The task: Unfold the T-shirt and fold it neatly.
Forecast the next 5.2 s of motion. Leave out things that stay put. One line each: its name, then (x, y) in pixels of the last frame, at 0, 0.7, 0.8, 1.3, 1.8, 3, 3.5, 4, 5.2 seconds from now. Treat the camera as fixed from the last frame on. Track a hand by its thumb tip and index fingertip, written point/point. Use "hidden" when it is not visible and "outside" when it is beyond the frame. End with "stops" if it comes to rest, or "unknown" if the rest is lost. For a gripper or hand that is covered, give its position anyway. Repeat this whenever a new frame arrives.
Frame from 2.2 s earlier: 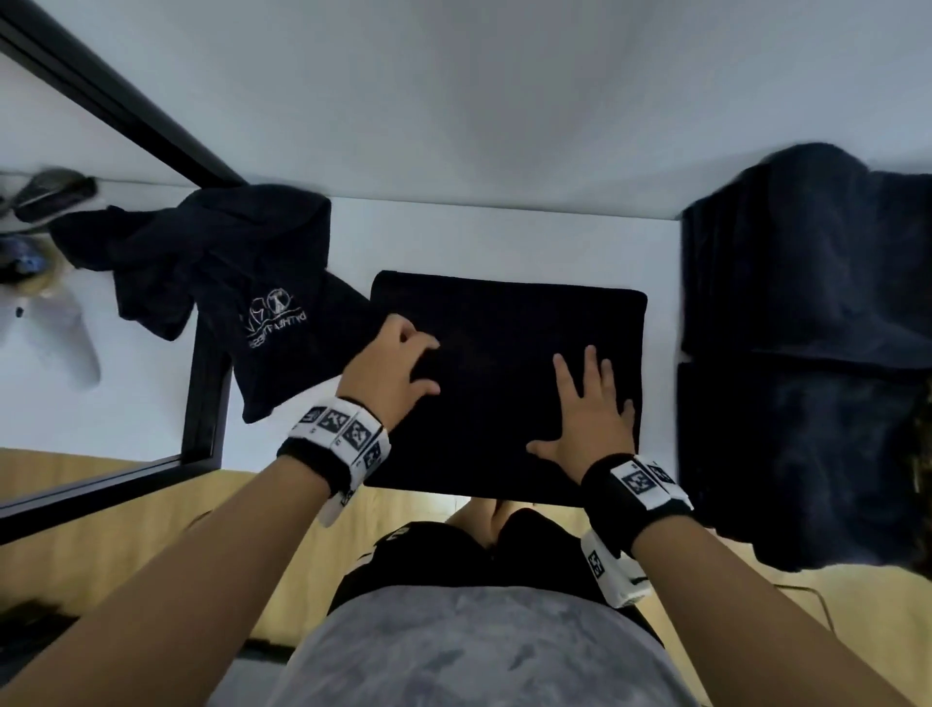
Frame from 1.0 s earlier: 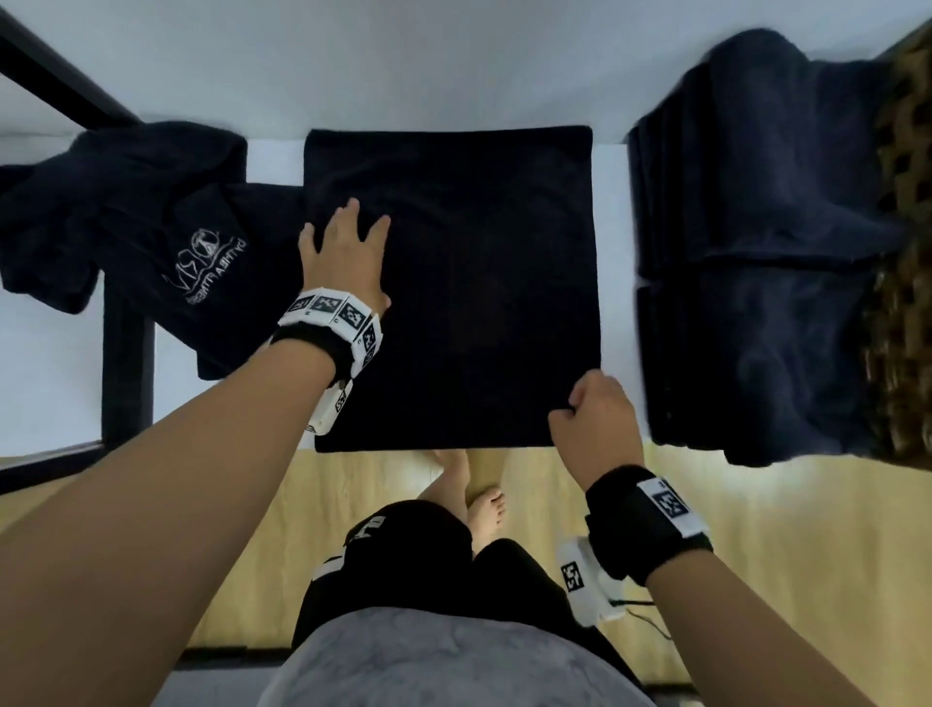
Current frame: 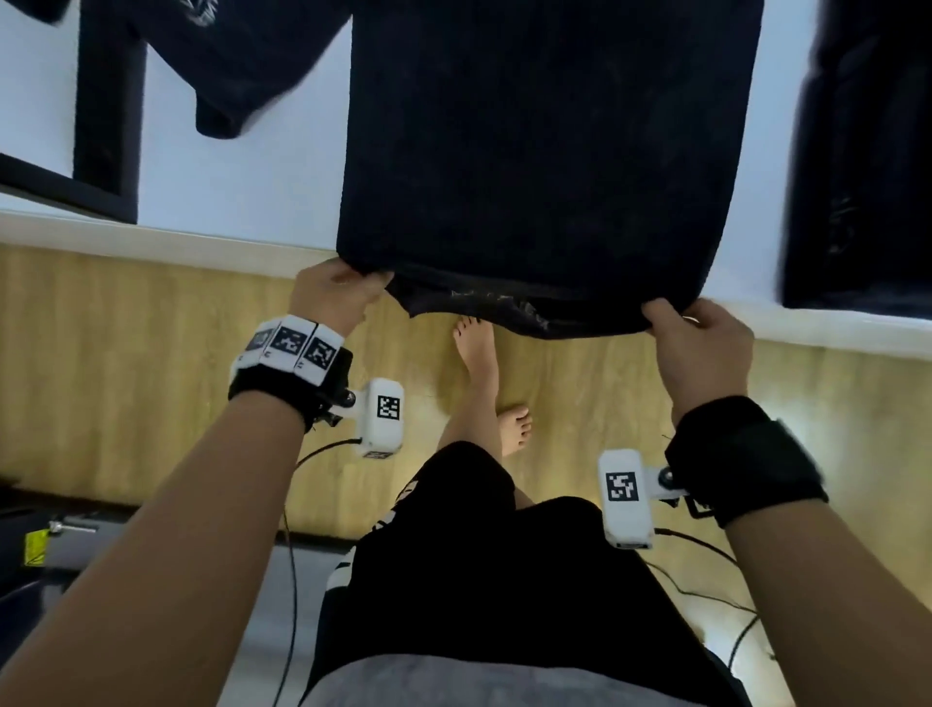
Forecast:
dark navy cloth with white logo: (542, 168) (540, 66) (540, 70) (548, 51) (543, 75) outside outside hidden hidden
left hand: (391, 270)/(381, 282) outside outside (344, 149)/(329, 116) (360, 255)/(340, 254) outside outside unknown
right hand: (652, 301)/(649, 321) outside outside (694, 174)/(722, 161) (662, 275)/(693, 267) outside outside unknown

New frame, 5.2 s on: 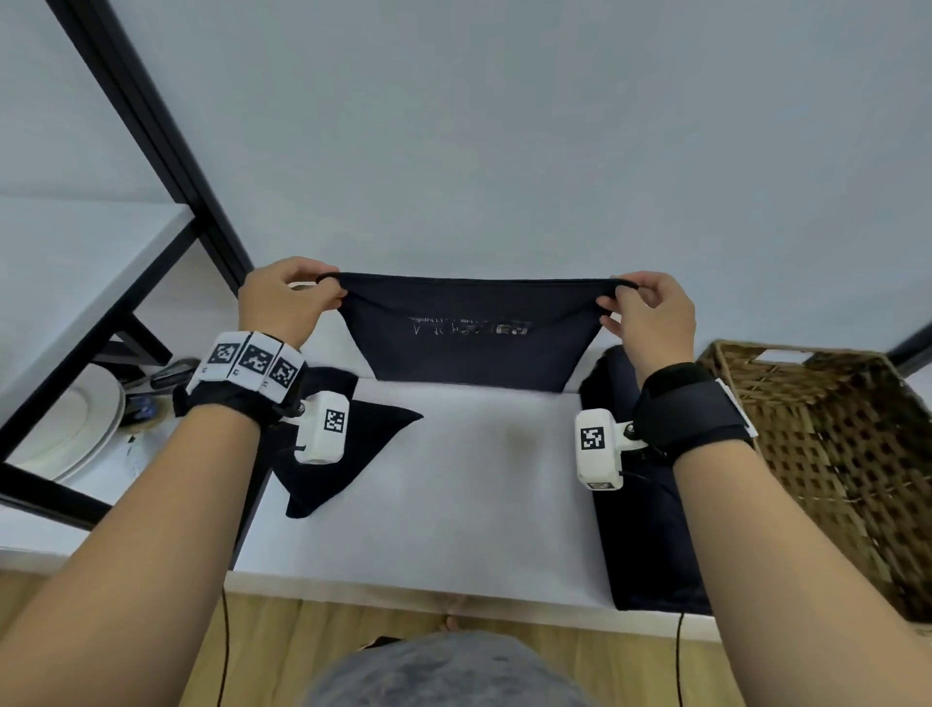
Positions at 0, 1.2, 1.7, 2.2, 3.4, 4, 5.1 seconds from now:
dark navy cloth with white logo: (469, 329) (471, 479) (471, 465) (473, 475) (498, 494) (510, 489) (679, 525)
left hand: (331, 285)/(338, 274) (364, 469)/(367, 473) (381, 412)/(384, 412) (397, 471)/(372, 466) (464, 481)/(444, 476) (492, 470)/(474, 469) (662, 512)/(632, 491)
right hand: (624, 292)/(622, 281) (583, 486)/(574, 483) (569, 438)/(567, 432) (520, 515)/(536, 475) (530, 479)/(537, 479) (521, 473)/(531, 474) (712, 525)/(739, 495)

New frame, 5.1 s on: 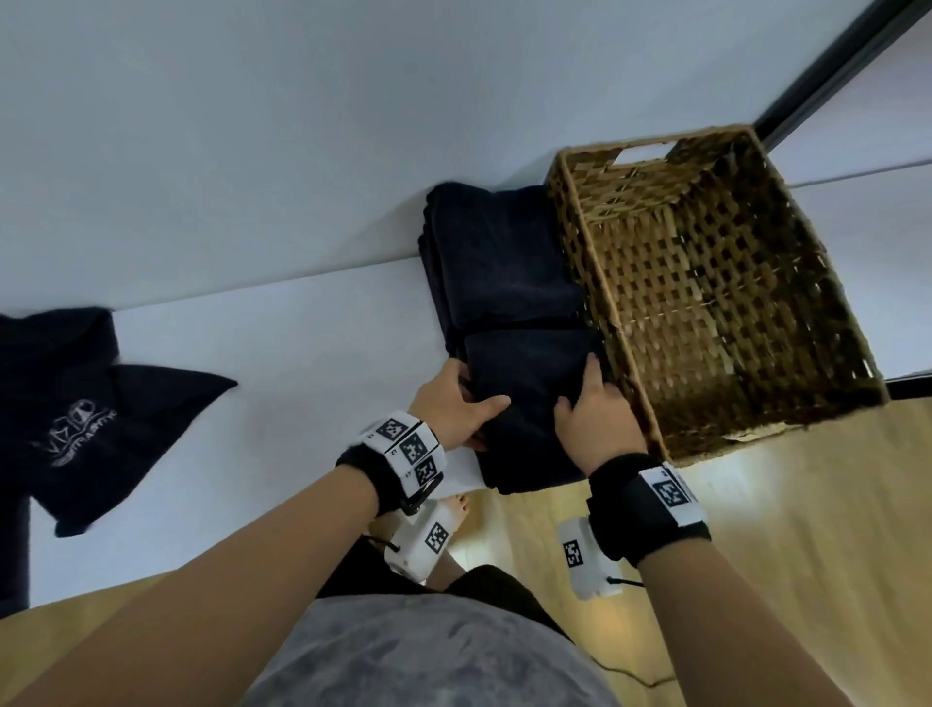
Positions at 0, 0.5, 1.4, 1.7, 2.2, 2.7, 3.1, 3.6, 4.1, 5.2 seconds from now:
dark navy cloth with white logo: (73, 415) (73, 415) (54, 422) (226, 386) (97, 408) (229, 505) (323, 486) (315, 444) (332, 456) (325, 421)
left hand: (509, 398)/(478, 379) (300, 410)/(300, 414) (28, 436)/(63, 424) outside unknown
right hand: (563, 396)/(591, 350) (350, 377)/(351, 356) (139, 458)/(133, 459) (262, 454)/(232, 479) unknown

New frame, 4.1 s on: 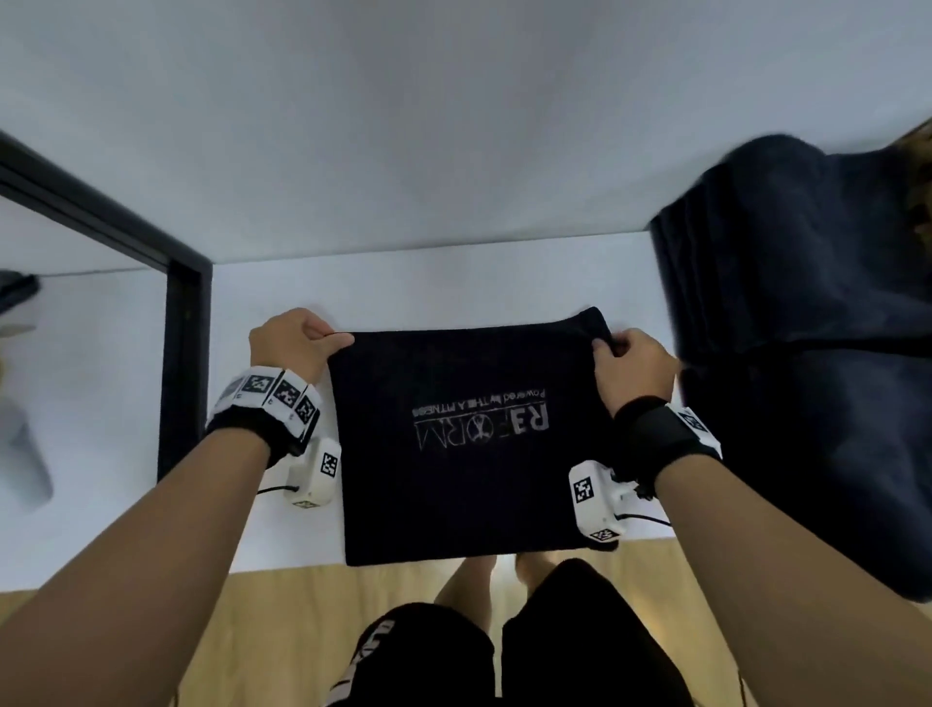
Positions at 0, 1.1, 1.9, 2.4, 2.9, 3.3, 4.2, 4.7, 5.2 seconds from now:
dark navy cloth with white logo: (473, 445) (466, 400) (461, 393) (467, 418) (469, 433) (475, 453) (466, 400) (465, 409) (472, 444)
left hand: (351, 333)/(331, 340) (421, 415)/(409, 311) (408, 386)/(404, 358) (350, 514)/(352, 494) (365, 560)/(359, 583) (321, 560)/(294, 571) (323, 382)/(321, 353) (330, 506)/(319, 488) (350, 586)/(332, 583)
right hand: (600, 340)/(605, 346) (494, 384)/(521, 307) (585, 543)/(602, 553) (592, 547)/(603, 551) (575, 543)/(601, 538) (617, 537)/(629, 521) (588, 359)/(604, 322) (580, 492)/(607, 467) (611, 552)/(632, 531)

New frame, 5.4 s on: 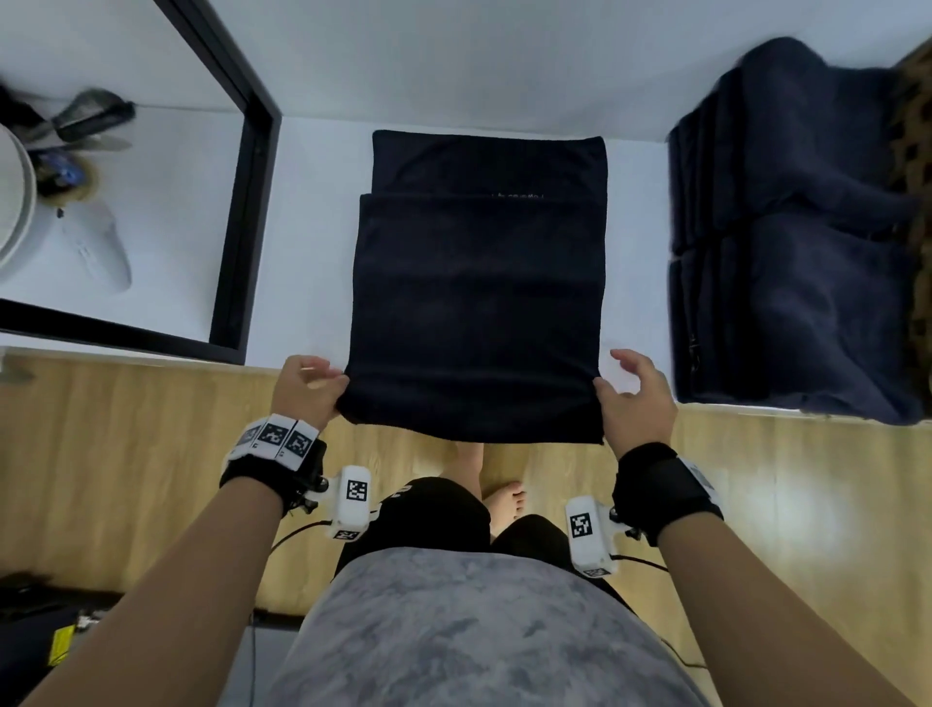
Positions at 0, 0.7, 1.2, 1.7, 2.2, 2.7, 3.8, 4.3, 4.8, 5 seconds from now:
dark navy cloth with white logo: (481, 292) (485, 227) (486, 201) (484, 214) (492, 189) outside outside (515, 207) (495, 258) (493, 241)
left hand: (343, 376)/(329, 366) (349, 247)/(348, 244) (369, 125)/(369, 141) (407, 137)/(394, 140) (387, 125)/(379, 126) outside outside (337, 234)/(337, 215) (356, 277)/(364, 269) (354, 226)/(367, 212)
right hand: (601, 377)/(612, 355) (596, 265)/(602, 263) (613, 134)/(615, 140) (587, 140)/(593, 142) (626, 127)/(626, 128) outside outside (688, 246)/(688, 226) (626, 274)/(619, 266) (623, 213)/(621, 212)

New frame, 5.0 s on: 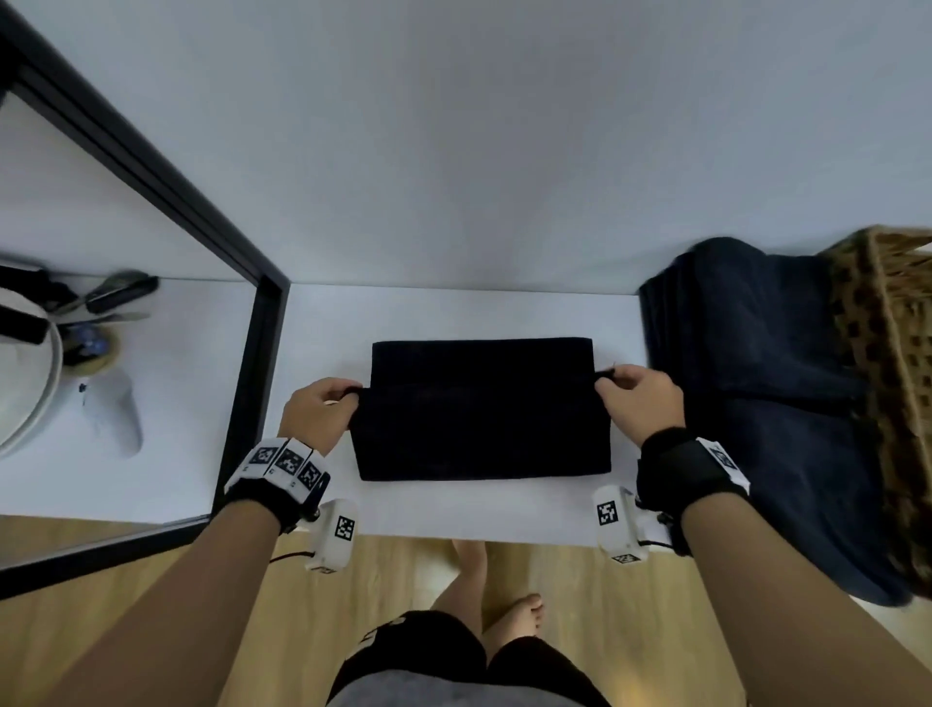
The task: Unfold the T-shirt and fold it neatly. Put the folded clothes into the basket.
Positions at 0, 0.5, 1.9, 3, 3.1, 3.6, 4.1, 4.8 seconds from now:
dark navy cloth with white logo: (482, 410) (482, 397) (456, 453) (882, 472) outside (813, 489) (802, 491) (744, 477)
stack of folded navy cloths: (786, 496) (786, 496) (786, 496) (786, 496) (786, 496) (786, 496) (766, 500) (722, 493)
left hand: (354, 399)/(366, 389) (373, 366)/(355, 360) (403, 441)/(400, 437) (806, 430)/(831, 401) (898, 434)/outside (772, 467)/(734, 458) (811, 479)/(753, 487) (744, 471)/(713, 459)
right hand: (600, 382)/(598, 377) (588, 372)/(603, 355) (492, 453)/(498, 406) outside outside (883, 485)/(886, 448) (839, 504)/(842, 454) (797, 460)/(788, 472)

